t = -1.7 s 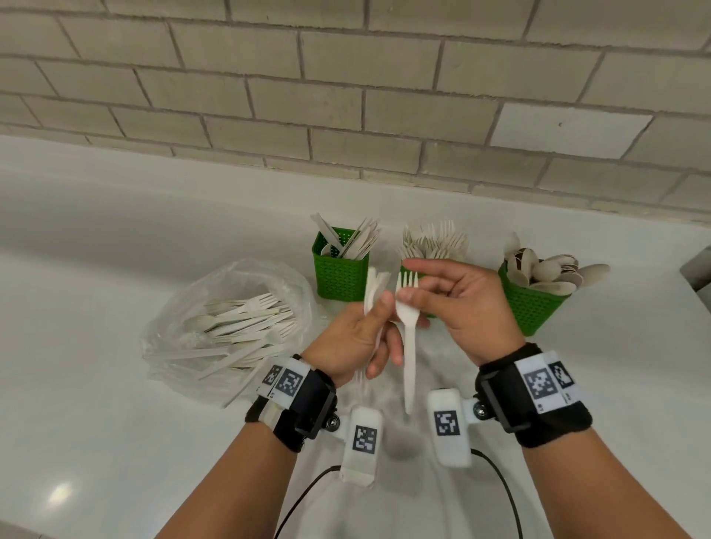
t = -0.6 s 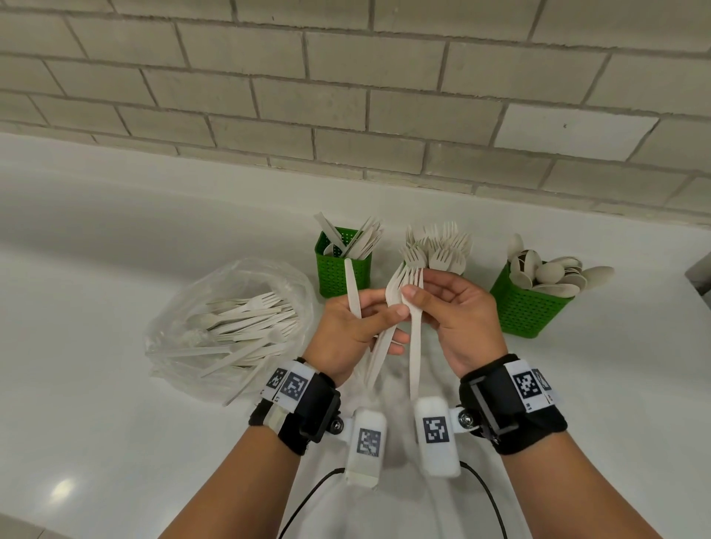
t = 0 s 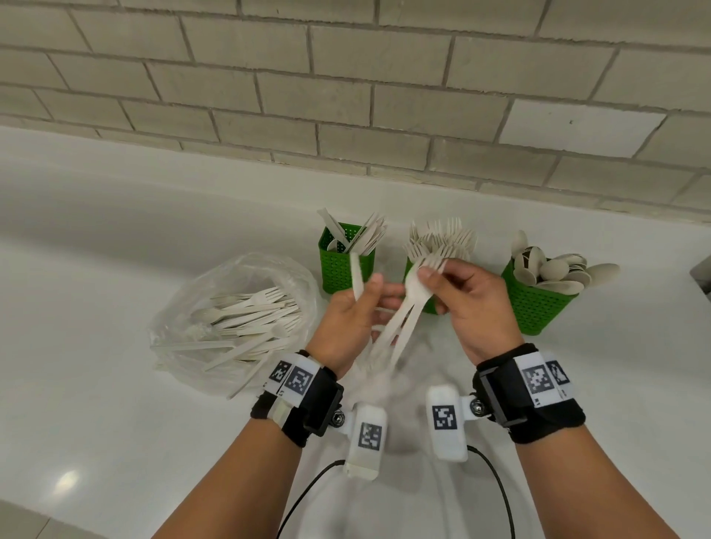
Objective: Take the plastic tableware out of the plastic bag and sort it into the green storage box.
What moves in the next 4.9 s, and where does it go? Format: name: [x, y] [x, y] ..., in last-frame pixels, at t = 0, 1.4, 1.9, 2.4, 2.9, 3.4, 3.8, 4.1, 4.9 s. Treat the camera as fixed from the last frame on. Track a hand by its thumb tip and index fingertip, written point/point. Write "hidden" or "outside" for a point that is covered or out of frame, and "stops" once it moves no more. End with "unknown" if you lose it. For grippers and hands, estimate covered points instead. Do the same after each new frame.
clear plastic bag of cutlery: [237, 325] [237, 325] [237, 325] [237, 325] [237, 325] [239, 320] [226, 325] [224, 325] [225, 333]
white plastic forks: [408, 309] [416, 296] [404, 303] [456, 210] hidden hidden hidden hidden hidden
bunch of mixed white cutlery: hidden hidden hidden hidden hidden hidden [210, 338] [215, 330] [245, 274]
left hand: [375, 272]/[407, 290] [413, 321]/[408, 295] [412, 324]/[405, 309] [456, 224]/[447, 221] [366, 263]/[365, 240] [191, 333]/[162, 324] [157, 337]/[156, 338] [157, 334]/[149, 331] [149, 294]/[115, 286]
right hand: [423, 270]/[419, 266] [420, 284]/[426, 279] [393, 311]/[398, 285] [463, 203]/[463, 167] [429, 247]/[435, 226] [241, 365]/[231, 308] [233, 355]/[237, 326] [242, 347]/[240, 322] [233, 311]/[241, 300]

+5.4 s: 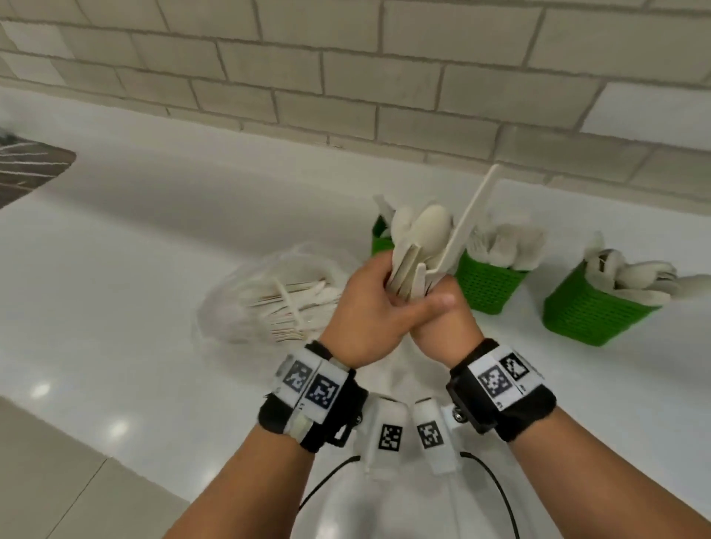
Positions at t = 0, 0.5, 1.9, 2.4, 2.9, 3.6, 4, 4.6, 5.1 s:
bunch of mixed white cutlery: [420, 256] [469, 304] [388, 268] [424, 305] [414, 291] [429, 299] [401, 288] stops
white plastic forks: hidden hidden [472, 300] [520, 272] [488, 286] [480, 294] [558, 227] [550, 237] [549, 226]
left hand: [451, 298]/[431, 262] [483, 325]/[477, 314] [422, 271]/[411, 270] [451, 333]/[456, 318] [440, 317]/[439, 303] [459, 328]/[457, 314] [425, 293]/[427, 294] stops
right hand: [381, 291]/[389, 282] [433, 367]/[437, 337] [449, 322]/[448, 322] [498, 283]/[493, 279] [491, 281]/[470, 286] [465, 282]/[447, 294] [539, 217]/[532, 248] [529, 232]/[544, 261] [523, 218]/[540, 247]

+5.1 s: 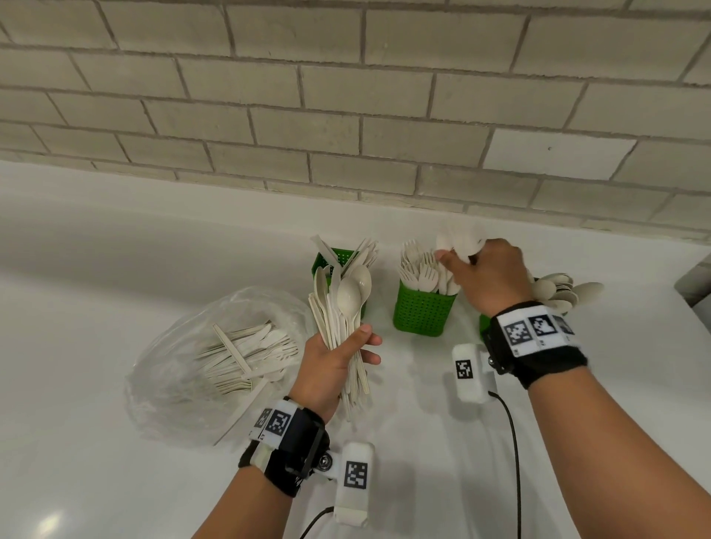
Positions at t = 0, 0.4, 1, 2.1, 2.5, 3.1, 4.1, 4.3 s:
bunch of mixed white cutlery: [341, 322] [341, 321] [344, 319] [364, 312] [371, 314] [360, 322] [376, 329] [374, 332]
white plastic forks: [461, 253] [455, 236] [477, 232] hidden hidden hidden hidden hidden
white plastic spoon: hidden hidden hidden hidden hidden [424, 328] [407, 351] [418, 349]
left hand: [366, 325]/[367, 326] [366, 324]/[367, 325] [368, 324]/[369, 324] [390, 316]/[392, 320] [397, 322]/[401, 322] [388, 329]/[376, 354] [405, 385]/[392, 359] [408, 353]/[405, 343]
right hand: [439, 248]/[457, 273] [443, 235]/[457, 220] [472, 213]/[470, 204] [423, 267]/[425, 240] [417, 250]/[414, 238] [428, 287]/[416, 276] [424, 315]/[419, 312] [444, 312]/[440, 310]

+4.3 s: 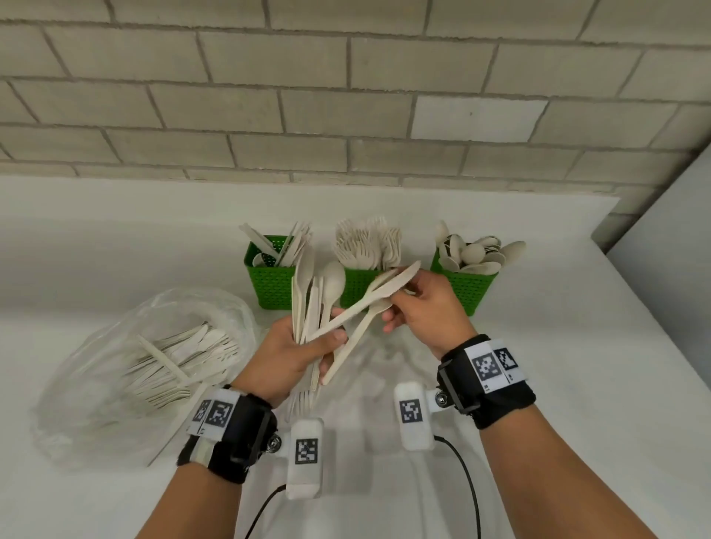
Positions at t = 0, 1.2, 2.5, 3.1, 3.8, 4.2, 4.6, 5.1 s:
bunch of mixed white cutlery: [312, 317] [355, 316] [323, 289] [282, 292] [238, 272] [345, 300] [346, 292] [282, 282]
white plastic spoon: [359, 328] [485, 232] hidden hidden hidden hidden hidden hidden
white plastic knife: hidden hidden [425, 344] [412, 343] [436, 309] [449, 289] [429, 290] [443, 201]
white plastic forks: hidden hidden hidden [358, 314] [349, 305] [385, 310] [370, 306] [395, 222]
left hand: [348, 333]/[346, 324] [374, 314]/[383, 317] [343, 261]/[353, 282] [301, 264]/[313, 281] [255, 256]/[266, 260] [358, 311]/[361, 331] [358, 297]/[364, 317] [298, 275]/[316, 284]
right hand: [382, 287]/[376, 286] [514, 205]/[500, 188] [399, 323]/[386, 337] [362, 320]/[371, 300] [393, 297]/[389, 307] [395, 293]/[400, 289] [382, 286]/[385, 263] [412, 188]/[413, 198]

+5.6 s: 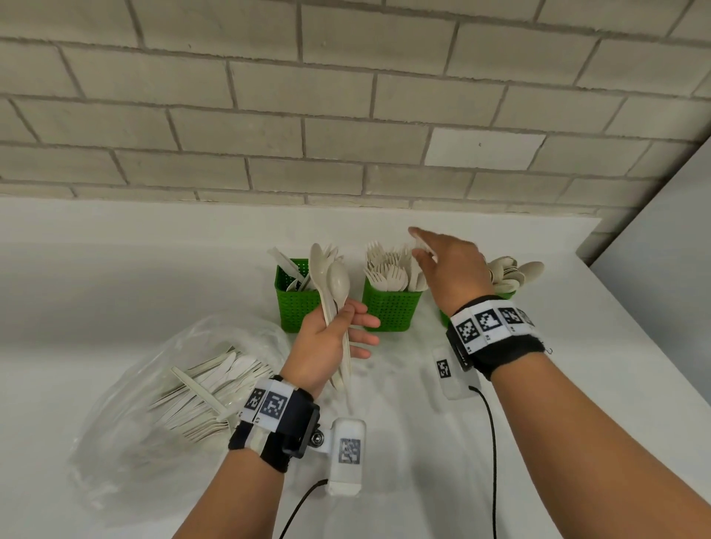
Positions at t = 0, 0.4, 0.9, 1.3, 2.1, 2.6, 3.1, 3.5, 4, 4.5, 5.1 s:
bunch of mixed white cutlery: [333, 308] [328, 308] [346, 311] [365, 312] [317, 323] [347, 316] [341, 320] [356, 327] [340, 313] [333, 326] [283, 324]
white plastic knife: [424, 244] [425, 279] [530, 253] [461, 239] hidden hidden hidden hidden hidden hidden hidden
white plastic spoon: hidden hidden hidden hidden hidden [364, 295] [511, 233] [491, 264] hidden hidden hidden
white plastic knife: hidden hidden hidden hidden hidden hidden hidden hidden hidden [340, 298] [333, 232]
left hand: [349, 304]/[365, 310] [345, 308]/[361, 314] [365, 308]/[381, 314] [382, 305]/[398, 312] [342, 312]/[356, 328] [357, 320]/[360, 339] [365, 314]/[365, 332] [350, 282]/[377, 305] [336, 279]/[358, 274] [338, 298]/[359, 292] [271, 292]/[290, 277]
right hand: [414, 245]/[409, 224] [430, 225]/[425, 241] [537, 233]/[541, 215] [498, 213]/[504, 194] [324, 286]/[330, 286] [371, 257]/[361, 265] [543, 202]/[546, 188] [494, 254]/[499, 237] [356, 342]/[356, 354] [349, 327]/[346, 319] [330, 243]/[346, 180]

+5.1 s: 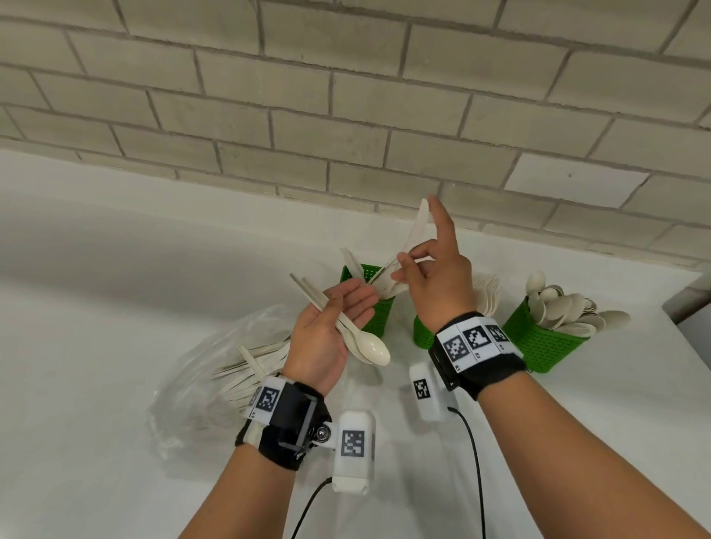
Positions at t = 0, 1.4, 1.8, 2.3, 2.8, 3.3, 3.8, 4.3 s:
clear plastic bag of cutlery: [222, 383] [222, 383] [222, 383] [222, 383] [222, 383] [222, 383] [261, 378] [234, 372]
white plastic spoons: hidden [487, 297] [619, 273] [569, 277] [551, 280] hidden hidden hidden
left hand: [339, 292]/[359, 281] [365, 288]/[364, 271] [371, 299]/[371, 278] [374, 300]/[375, 280] [373, 314]/[374, 297] [247, 319]/[245, 310] [204, 415]/[211, 347] [192, 408]/[207, 339]
right hand: [403, 255]/[431, 196] [520, 294]/[511, 284] [671, 255]/[667, 237] [598, 258]/[582, 231] [579, 275]/[567, 250] [525, 284]/[533, 281] [270, 388]/[248, 377] [258, 411]/[236, 373]

